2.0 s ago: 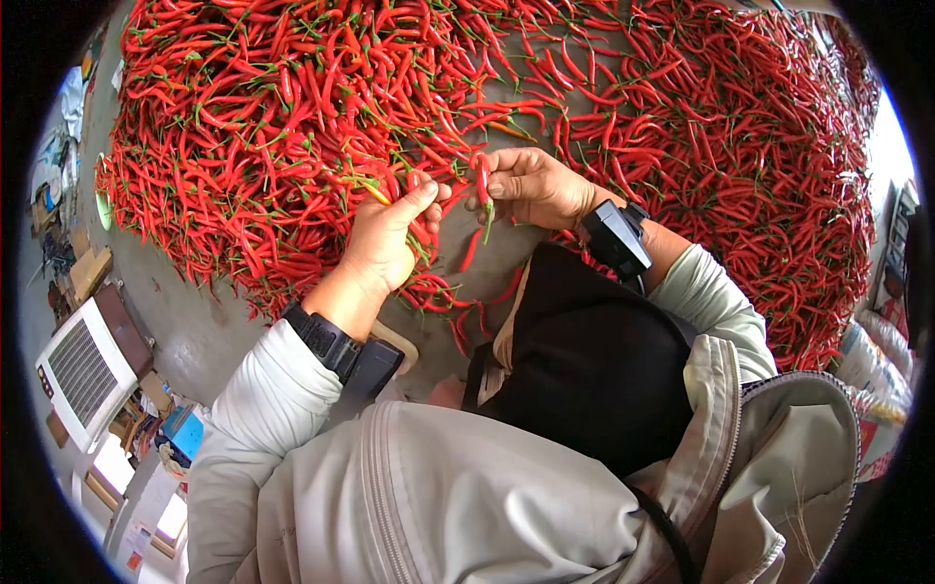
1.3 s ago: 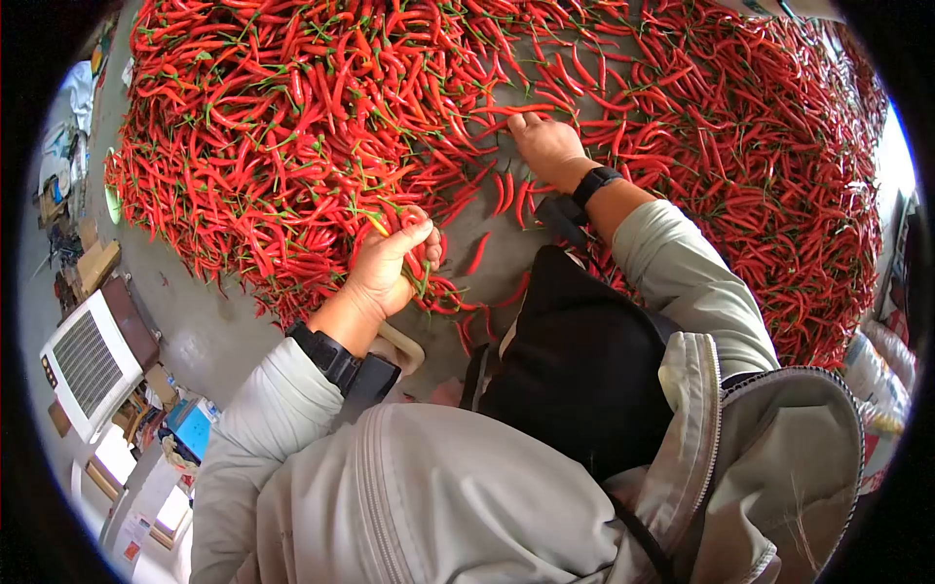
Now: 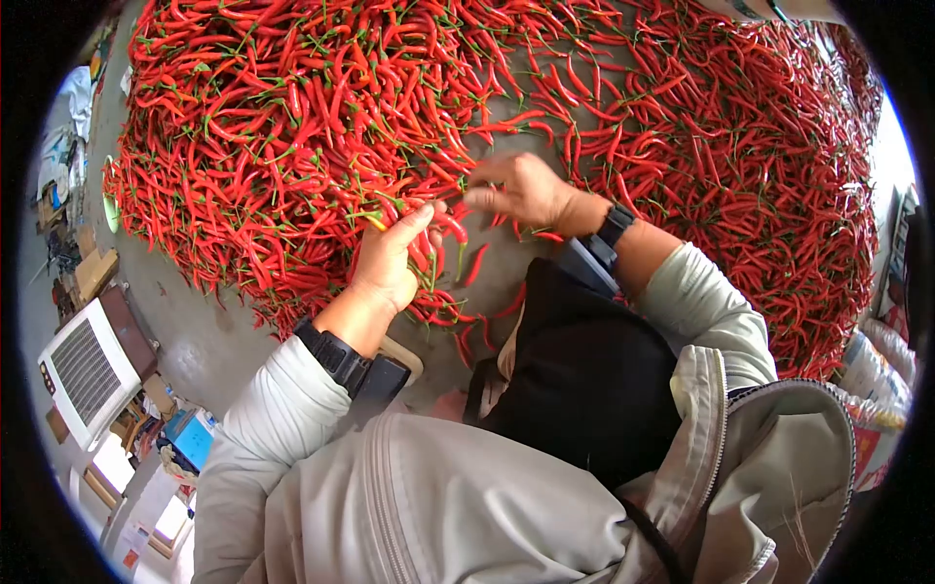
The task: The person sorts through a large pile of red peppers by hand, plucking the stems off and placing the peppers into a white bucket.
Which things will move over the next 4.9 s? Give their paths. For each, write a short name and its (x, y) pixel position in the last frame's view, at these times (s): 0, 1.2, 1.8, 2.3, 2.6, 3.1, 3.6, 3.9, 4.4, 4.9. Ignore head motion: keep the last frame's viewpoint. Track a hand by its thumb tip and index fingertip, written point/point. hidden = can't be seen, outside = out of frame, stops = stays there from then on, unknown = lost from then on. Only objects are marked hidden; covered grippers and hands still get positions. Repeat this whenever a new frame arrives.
bunch of red and yellow chili peppers: (419, 241) (368, 254) (373, 242) (442, 201) (482, 134) (688, 62) hidden hidden hidden hidden
left hand: (427, 207)/(426, 204) (382, 239)/(379, 234) (380, 219)/(378, 215) (457, 168)/(455, 154) (493, 105)/(496, 96) (725, 57)/(704, 69) unknown
right hand: (475, 201)/(474, 179) (461, 111)/(458, 103) (483, 132)/(482, 125) (505, 209)/(496, 182) (469, 138)/(455, 72) (687, 104)/(689, 43) unknown

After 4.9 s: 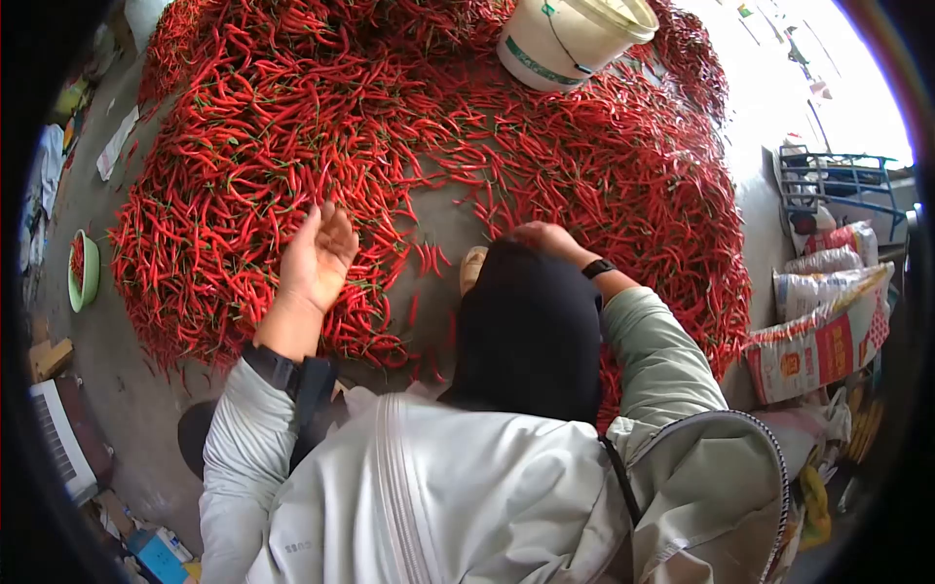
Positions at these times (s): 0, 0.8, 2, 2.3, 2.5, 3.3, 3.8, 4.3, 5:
small red chili pepper: hidden hidden (517, 178) (602, 6) hidden hidden hidden hidden hidden
left hand: (312, 210)/(327, 208) (371, 205)/(379, 210) (357, 220)/(367, 221) (366, 224)/(374, 223) (351, 229)/(359, 226) (346, 236)/(354, 235) stops
right hand: (522, 253)/(511, 234) (555, 236)/(548, 215) (515, 198)/(513, 195) (603, 13)/(596, 18) (598, 23)/(589, 24) (536, 254)/(528, 247) (586, 233)/(592, 214) (521, 229)/(519, 219) (591, 201)/(597, 196)

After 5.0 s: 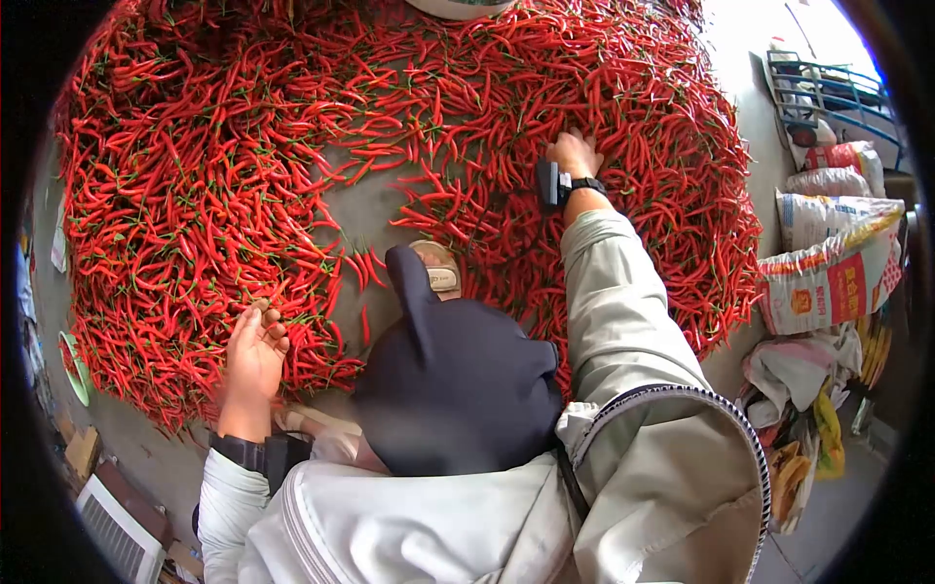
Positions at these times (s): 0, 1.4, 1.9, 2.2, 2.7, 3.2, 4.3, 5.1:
orange chili pepper with green stem: hidden (543, 211) outside outside hidden (519, 315) (504, 281) (480, 274)
left hand: (252, 311)/(260, 302) (251, 336)/(258, 323) (231, 511)/(238, 482) unknown
right hand: (551, 152)/(558, 142) (545, 241)/(543, 229) outside outside unknown

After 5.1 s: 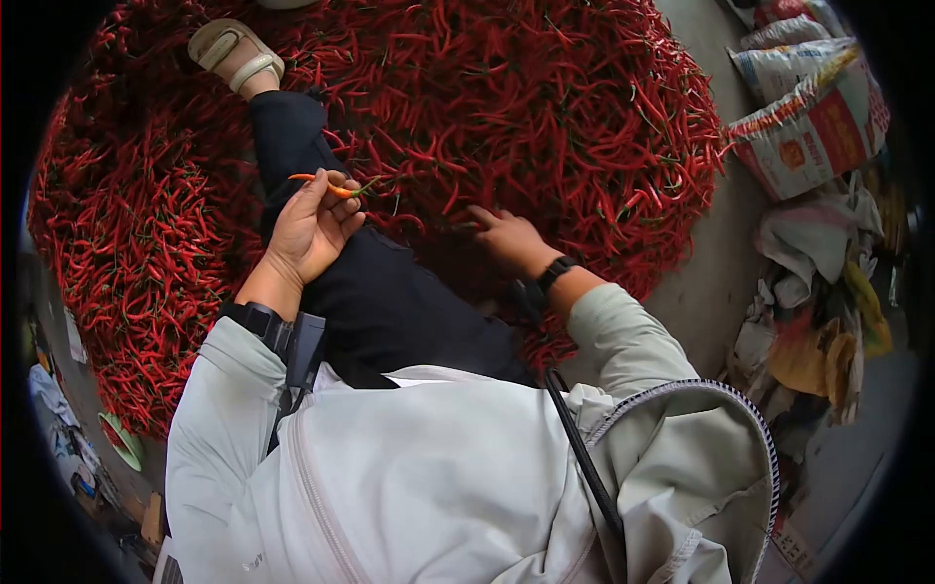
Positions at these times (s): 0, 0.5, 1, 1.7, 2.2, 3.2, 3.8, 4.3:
orange chili pepper with green stem: (327, 184) (313, 192) (320, 188) (297, 185) (296, 194) (296, 185) stops
left hand: (317, 172)/(337, 176) (303, 180)/(322, 185) (312, 173)/(332, 178) (306, 184)/(323, 186) (299, 176)/(326, 174) (302, 176)/(328, 174) stops
right hand: (488, 254)/(479, 244) (447, 187)/(431, 147) (514, 222)/(512, 215) (444, 193)/(447, 178) (513, 137)/(515, 129) (594, 123)/(593, 84) (418, 63)/(410, 43) (487, 137)/(476, 116)

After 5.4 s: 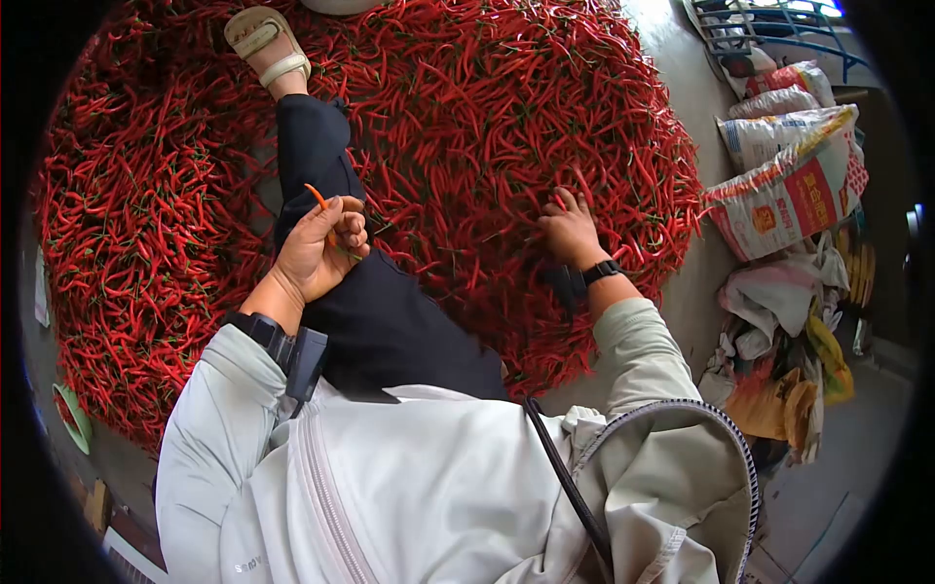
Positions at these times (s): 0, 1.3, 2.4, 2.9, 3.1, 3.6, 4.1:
orange chili pepper with green stem: (323, 206) (322, 242) (331, 241) stops
left hand: (336, 196)/(356, 204) (334, 236)/(355, 246) (343, 236)/(360, 245) stops
right hand: (548, 233)/(542, 225) (548, 258)/(545, 251) (558, 251)/(556, 230) (519, 285)/(506, 277) (562, 237)/(562, 219) (535, 268)/(530, 228) (589, 323)/(582, 299)

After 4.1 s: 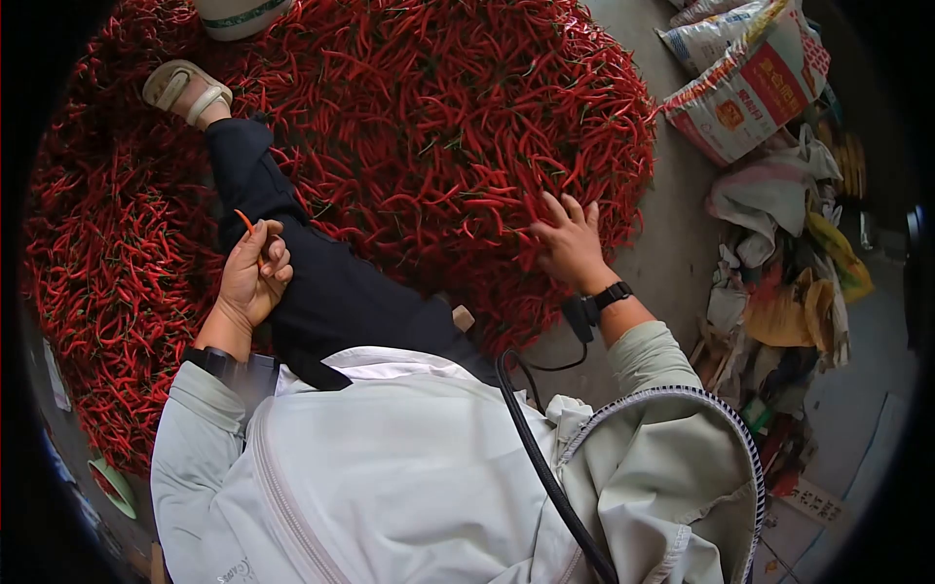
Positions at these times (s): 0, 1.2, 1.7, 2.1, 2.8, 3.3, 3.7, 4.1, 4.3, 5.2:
orange chili pepper with green stem: (250, 229) (221, 237) (224, 237) (222, 249) (231, 251) (229, 246) (227, 248) (231, 247) (235, 242) (242, 235)
left hand: (259, 221)/(278, 224) (230, 236)/(248, 239) (235, 236)/(252, 236) (231, 244)/(249, 241) (238, 244)/(256, 241) (236, 240)/(253, 239) (234, 243)/(252, 240) (240, 241)/(257, 238) (245, 237)/(262, 236) (254, 229)/(272, 228)
right hand: (547, 248)/(531, 225) (347, 219)/(345, 208) (347, 228)/(346, 218) (411, 230)/(409, 208) (463, 187)/(463, 180) (383, 225)/(385, 210) (431, 228)/(431, 215) (469, 245)/(470, 233) (507, 266)/(507, 253) (621, 190)/(614, 160)

